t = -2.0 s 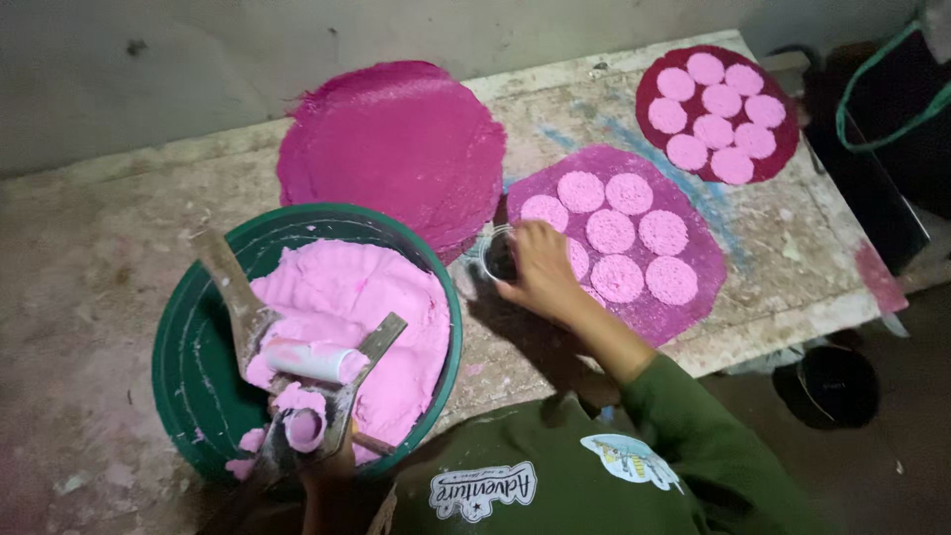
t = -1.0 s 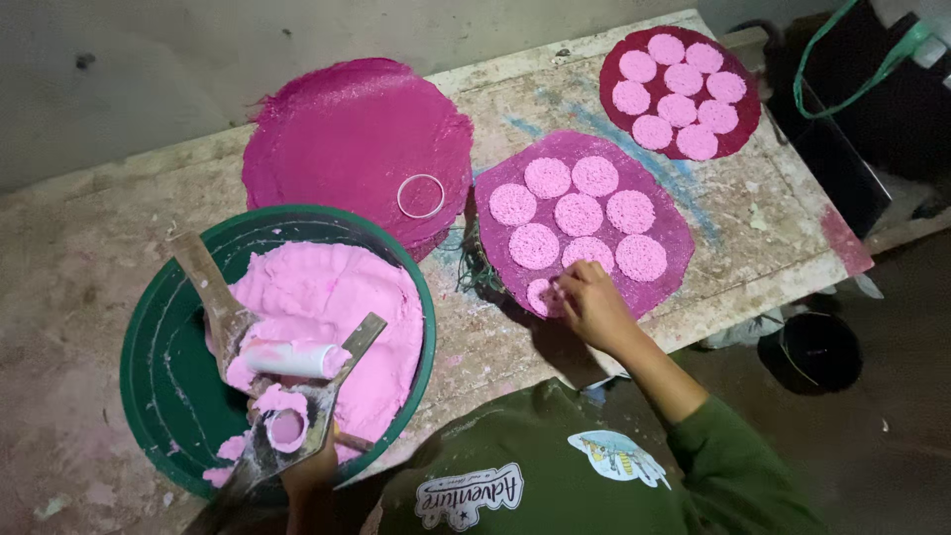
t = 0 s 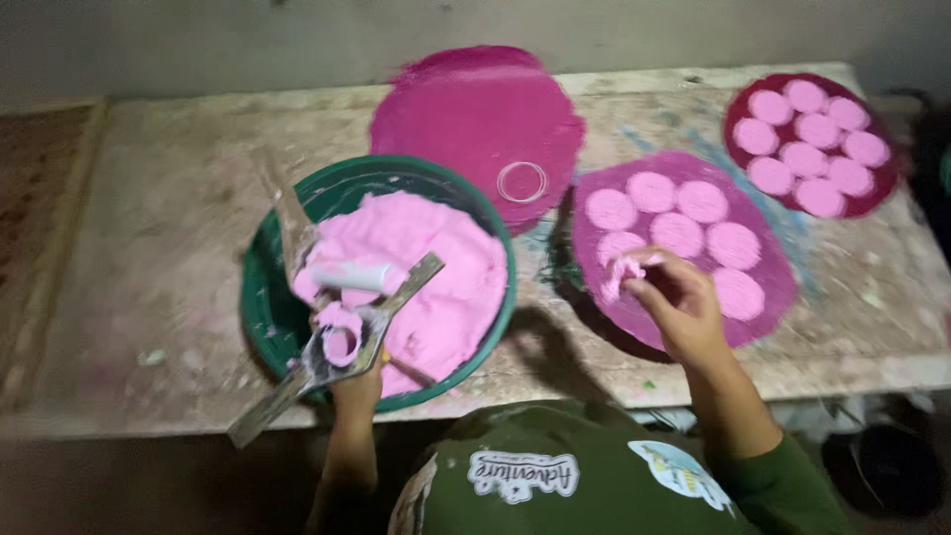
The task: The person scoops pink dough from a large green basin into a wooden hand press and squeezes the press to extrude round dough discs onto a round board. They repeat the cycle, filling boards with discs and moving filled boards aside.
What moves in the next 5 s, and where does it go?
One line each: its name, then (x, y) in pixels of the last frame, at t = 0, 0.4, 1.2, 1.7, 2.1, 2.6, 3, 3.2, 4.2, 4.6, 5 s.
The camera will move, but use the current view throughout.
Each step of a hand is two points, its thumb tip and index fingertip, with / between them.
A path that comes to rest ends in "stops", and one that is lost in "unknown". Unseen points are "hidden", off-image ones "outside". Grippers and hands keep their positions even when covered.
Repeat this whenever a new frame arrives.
wooden hand press: (333, 320) (348, 331) (383, 334) (359, 309) (347, 301) (255, 330) (263, 334) stops
flat wooden scraper stick: (410, 372) (410, 372) (410, 372) (410, 372) (410, 372) (384, 357) (371, 250) (381, 246) (396, 260) (406, 298) (439, 373)
left hand: (382, 345)/(375, 342) (381, 331)/(362, 318) (382, 326)/(318, 306) (402, 314)/(315, 286) (386, 307)/(327, 280) (299, 312)/(216, 312) (305, 314)/(198, 328) (308, 317)/(202, 331) (304, 320)/(231, 322) (305, 320)/(263, 318) (304, 318)/(260, 312)
right hand: (629, 289)/(624, 270) (480, 279)/(449, 240) (482, 342)/(469, 331) (406, 322)/(358, 305) (430, 310)/(383, 304) (412, 352)/(419, 340) (404, 216)/(411, 214) (387, 222)/(392, 213) (397, 261)/(388, 245) (458, 295)/(448, 291) (468, 394)/(435, 377)

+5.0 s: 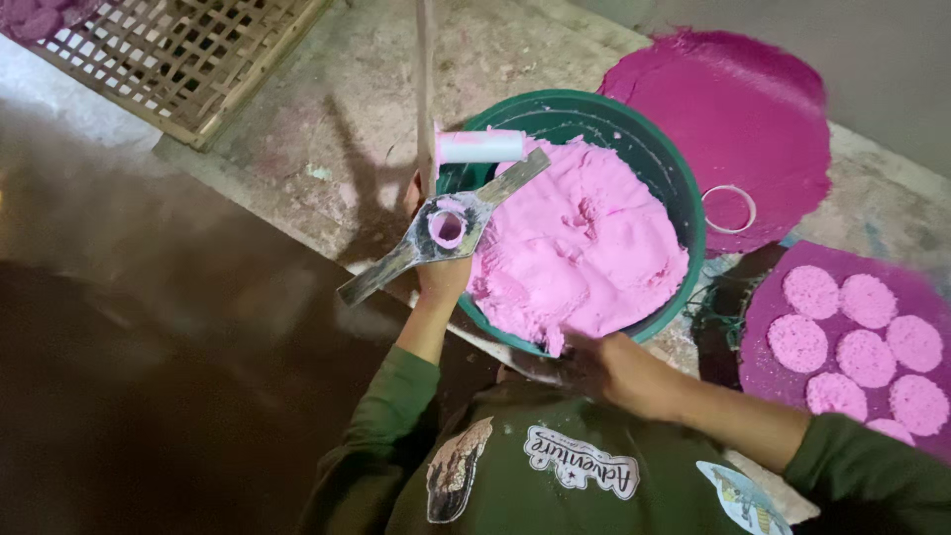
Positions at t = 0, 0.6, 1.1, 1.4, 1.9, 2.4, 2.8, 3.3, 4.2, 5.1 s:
wooden hand press: (441, 211) (533, 245) (520, 230) (527, 234) (524, 221) (532, 211) (503, 185) (491, 159) (726, 420) outside
white ring mold: (727, 208) (727, 208) (727, 208) (727, 208) (727, 208) (727, 208) (727, 208) (727, 208) (727, 208) (748, 212)
flat wooden scraper stick: (571, 342) (641, 243) (609, 244) (583, 259) (597, 244) (599, 229) (574, 243) (565, 240) (576, 273) (576, 273)
left hand: (481, 219)/(450, 192) (539, 268)/(532, 207) (544, 245)/(548, 213) (542, 252)/(549, 213) (541, 230)/(534, 173) (551, 224)/(548, 158) (522, 201)/(501, 145) (509, 184)/(464, 119) (664, 425)/(699, 395) (741, 211)/(741, 202)
right hand: (581, 375)/(556, 340) (653, 261)/(641, 249) (683, 278)/(663, 255) (628, 276)/(617, 258) (659, 265)/(644, 243) (645, 254)/(613, 224) (583, 259)/(572, 231) (575, 256)/(557, 226) (814, 474)/(844, 456) outside

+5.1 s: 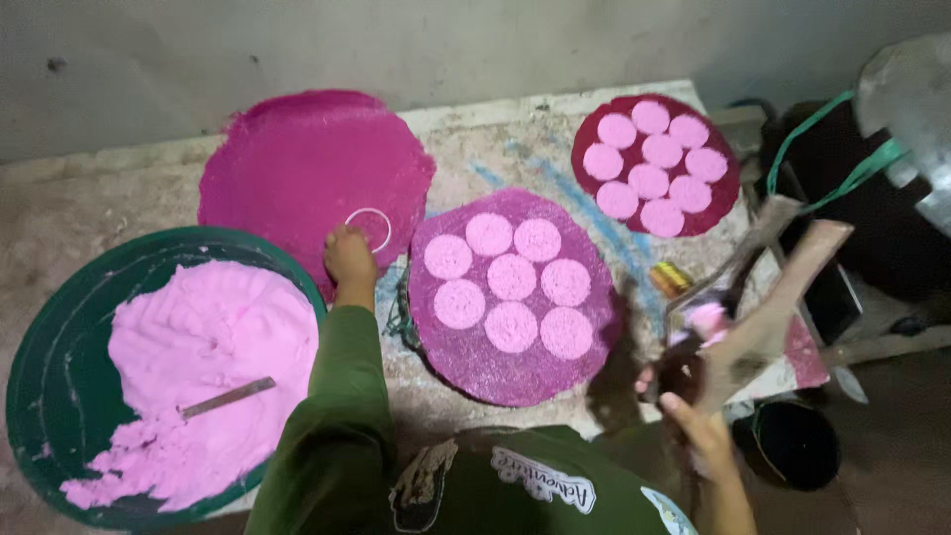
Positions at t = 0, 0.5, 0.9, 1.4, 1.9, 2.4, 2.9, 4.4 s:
wooden hand press: (728, 327) (720, 326) (662, 317) (513, 366) (468, 332) (483, 329) (458, 339) (551, 304)
white ring mold: (367, 229) (414, 261) (466, 362) (459, 367) (451, 374) (451, 374) (451, 374) (458, 369)
left hand: (366, 230)/(361, 223) (403, 295)/(405, 287) (444, 396)/(453, 384) (367, 318)/(438, 269) (348, 294)/(366, 296) (374, 292)/(388, 295) (349, 296)/(366, 302) (445, 386)/(454, 351)
right hand: (668, 400)/(670, 355) (669, 400)/(664, 341) (635, 402)/(636, 357) (581, 380)/(550, 412) (511, 335)/(553, 375) (510, 340)/(553, 361) (494, 348)/(526, 370) (594, 350)/(556, 354)

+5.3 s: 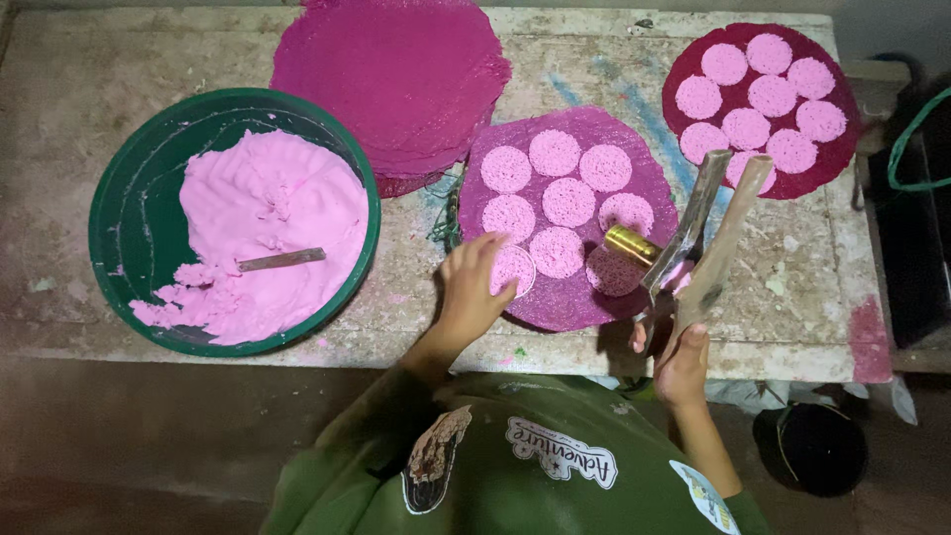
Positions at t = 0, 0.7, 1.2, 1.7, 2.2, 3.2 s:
wooden hand press: (689, 267) (677, 251) (395, 113) (377, 136) stops
white ring mold: (508, 273) (476, 252) (401, 320) hidden hidden hidden
purple mesh sheet with dough discs: (568, 217) (568, 217) (568, 217) (568, 217) (565, 221) (795, 231)
left hand: (515, 287)/(507, 241) (503, 289)/(448, 227) (425, 345)/(389, 291) (457, 257)/(455, 225) (491, 139)/(483, 132) (676, 140)/(676, 118)
right hand: (704, 329)/(654, 298) (695, 300)/(644, 278) (395, 162)/(427, 135) (611, 160)/(631, 137) (672, 243)/(682, 245) (920, 244)/(949, 228)

